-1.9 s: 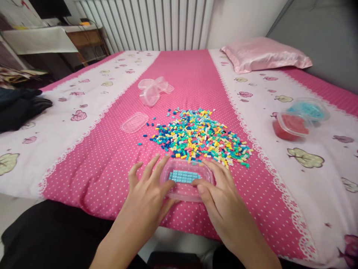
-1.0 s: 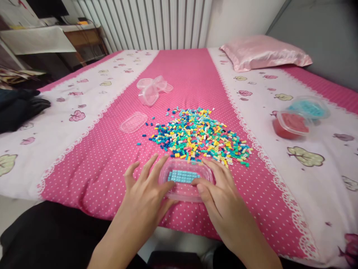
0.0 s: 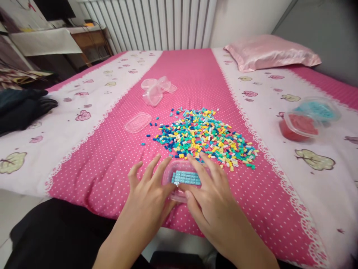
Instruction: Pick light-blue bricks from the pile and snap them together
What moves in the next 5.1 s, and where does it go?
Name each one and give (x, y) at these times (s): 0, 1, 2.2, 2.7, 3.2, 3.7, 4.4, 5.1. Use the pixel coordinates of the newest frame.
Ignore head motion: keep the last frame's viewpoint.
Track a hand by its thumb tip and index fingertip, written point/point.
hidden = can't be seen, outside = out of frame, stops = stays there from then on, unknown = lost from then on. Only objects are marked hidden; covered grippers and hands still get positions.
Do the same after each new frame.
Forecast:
left hand: (171, 190)/(177, 187) (168, 189)/(173, 185) (188, 196)/(171, 163) (186, 199)/(174, 169) stops
right hand: (190, 190)/(181, 193) (198, 186)/(190, 192) (212, 194)/(212, 173) (216, 148)/(207, 146) (178, 134)/(178, 126) (173, 132)/(173, 124) unknown

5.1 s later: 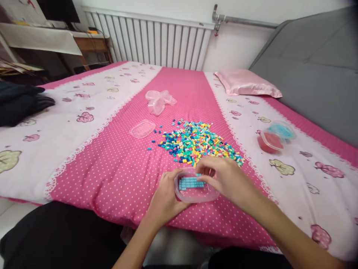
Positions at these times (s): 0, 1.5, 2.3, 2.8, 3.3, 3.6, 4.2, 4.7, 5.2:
right hand: (199, 174)/(199, 175) (196, 185)/(195, 191) stops

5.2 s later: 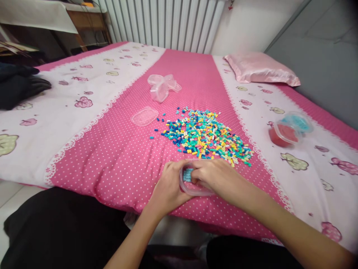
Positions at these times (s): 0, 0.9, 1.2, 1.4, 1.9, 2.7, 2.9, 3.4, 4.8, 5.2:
left hand: (199, 191)/(191, 163) (199, 190)/(192, 163) (200, 190)/(192, 163) (200, 190)/(192, 163) (199, 190)/(192, 163) (199, 190)/(192, 162) (199, 190)/(192, 163) (199, 190)/(192, 163) (196, 188)/(190, 162) (192, 180)/(189, 160)
right hand: (200, 177)/(198, 182) (201, 175)/(199, 182) (201, 175)/(201, 182) (201, 175)/(200, 182) (201, 175)/(200, 182) (199, 176)/(198, 182) (195, 180)/(189, 181) (192, 179)/(186, 181) (252, 155)/(245, 152) (245, 155)/(241, 147)

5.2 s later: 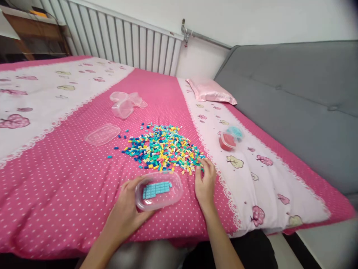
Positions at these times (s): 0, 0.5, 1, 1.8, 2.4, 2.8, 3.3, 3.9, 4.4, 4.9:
clear plastic tub with light-blue bricks: (159, 191) (158, 189) (158, 189) (160, 190) (162, 196) stops
small light-blue brick: hidden hidden (201, 147) (203, 148) (204, 149) (171, 174) hidden hidden (160, 205) (160, 205)
left hand: (153, 200)/(148, 180) (153, 198)/(147, 178) (152, 199)/(148, 179) (154, 200)/(149, 180) (157, 209)/(151, 184) (159, 210)/(152, 186) (159, 209)/(151, 186) (160, 210)/(153, 185) stops
right hand: (199, 166)/(197, 159) (199, 150)/(203, 146) (198, 147)/(203, 144) unknown

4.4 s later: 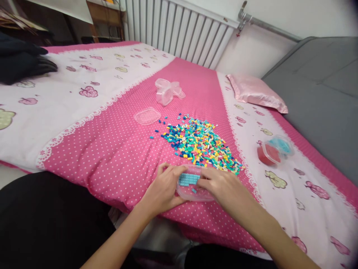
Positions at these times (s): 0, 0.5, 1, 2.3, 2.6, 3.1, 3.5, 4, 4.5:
right hand: (200, 185)/(196, 188) (201, 186)/(200, 194) (199, 186)/(198, 194) (196, 191)/(194, 189) (194, 191)/(192, 188) (196, 191)/(193, 188) (196, 192)/(192, 190) (194, 193)/(188, 190) (191, 193)/(183, 188)

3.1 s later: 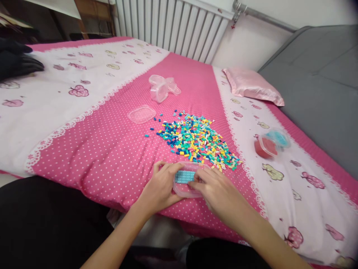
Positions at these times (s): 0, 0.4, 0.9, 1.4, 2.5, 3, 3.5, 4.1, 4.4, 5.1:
right hand: (193, 189)/(189, 186) (193, 190)/(188, 188) (190, 191)/(185, 188) (188, 190)/(180, 187) (209, 184)/(199, 181) (207, 181)/(198, 177) (209, 181)/(201, 182) (209, 182)/(200, 182) (207, 179)/(198, 174) (206, 178)/(197, 174)

